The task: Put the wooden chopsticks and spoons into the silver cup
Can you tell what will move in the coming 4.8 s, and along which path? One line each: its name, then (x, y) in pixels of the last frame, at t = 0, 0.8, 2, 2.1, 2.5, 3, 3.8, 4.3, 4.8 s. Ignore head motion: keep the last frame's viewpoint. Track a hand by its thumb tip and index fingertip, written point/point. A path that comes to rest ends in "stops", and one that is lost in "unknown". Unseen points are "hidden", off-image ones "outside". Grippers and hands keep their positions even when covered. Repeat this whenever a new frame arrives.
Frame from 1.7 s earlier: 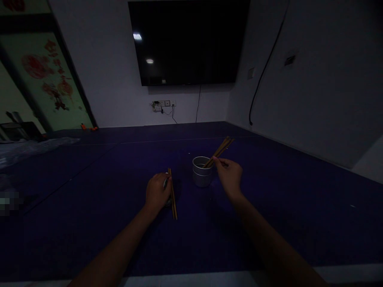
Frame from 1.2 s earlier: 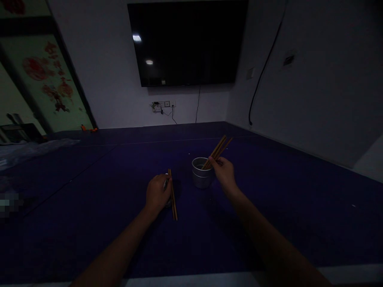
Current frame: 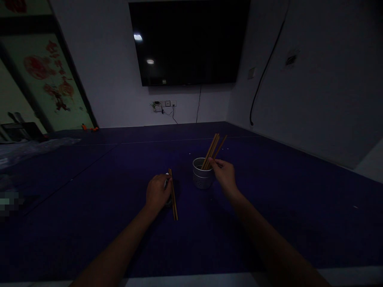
wooden chopsticks: (174, 195) (174, 195) (179, 185) (179, 185) (180, 182) (181, 177) (176, 164) stops
left hand: (170, 180)/(172, 180) (177, 192)/(171, 194) (178, 195)/(180, 191) (177, 195)/(181, 191) (174, 188)/(179, 188) (171, 180)/(174, 180) (179, 179)/(182, 174) (180, 180)/(182, 179) (180, 180)/(181, 179)
right hand: (209, 158)/(207, 163) (205, 166)/(203, 169) (183, 192)/(177, 192) (185, 192)/(178, 189) (186, 191)/(183, 190) (188, 187)/(182, 184) (180, 183)/(175, 177) (180, 183)/(176, 181) (180, 183)/(175, 181)

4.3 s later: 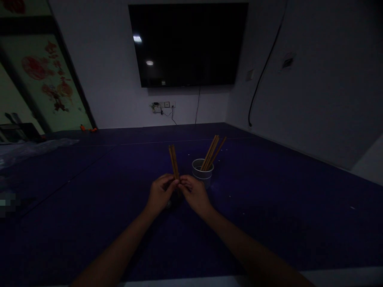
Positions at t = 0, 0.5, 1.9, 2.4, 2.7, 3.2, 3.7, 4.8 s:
wooden chopsticks: (175, 166) (173, 168) (231, 148) (222, 152) (220, 154) stops
left hand: (179, 182)/(181, 180) (179, 182)/(180, 181) (163, 173)/(165, 173) (164, 173)/(166, 174) (164, 173)/(166, 174) (163, 173)/(165, 174) (160, 175)/(162, 174) (164, 187)/(166, 184)
right hand: (178, 185)/(175, 182) (179, 184)/(174, 183) (215, 158)/(214, 163) (210, 165)/(212, 169) (211, 160)/(211, 166) (211, 159)/(214, 161) (212, 160)/(216, 159) (208, 163)/(206, 170)

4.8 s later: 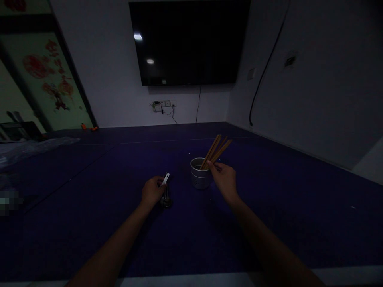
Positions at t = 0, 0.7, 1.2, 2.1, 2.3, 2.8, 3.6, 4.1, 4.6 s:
white spoon: (163, 183) (160, 188) (180, 181) (199, 166) stops
left hand: (164, 186)/(166, 182) (163, 180)/(164, 179) (175, 184)/(180, 182) (164, 176)/(168, 171) (160, 177)/(167, 172) (160, 179)/(167, 175) (165, 178)/(169, 177) stops
right hand: (208, 161)/(207, 168) (236, 159)/(231, 161) (183, 184)/(177, 178) (204, 166)/(200, 164) (202, 166)/(198, 165) (203, 165)/(199, 165) (202, 166)/(199, 166) (201, 166)/(199, 169) (199, 167)/(198, 164)

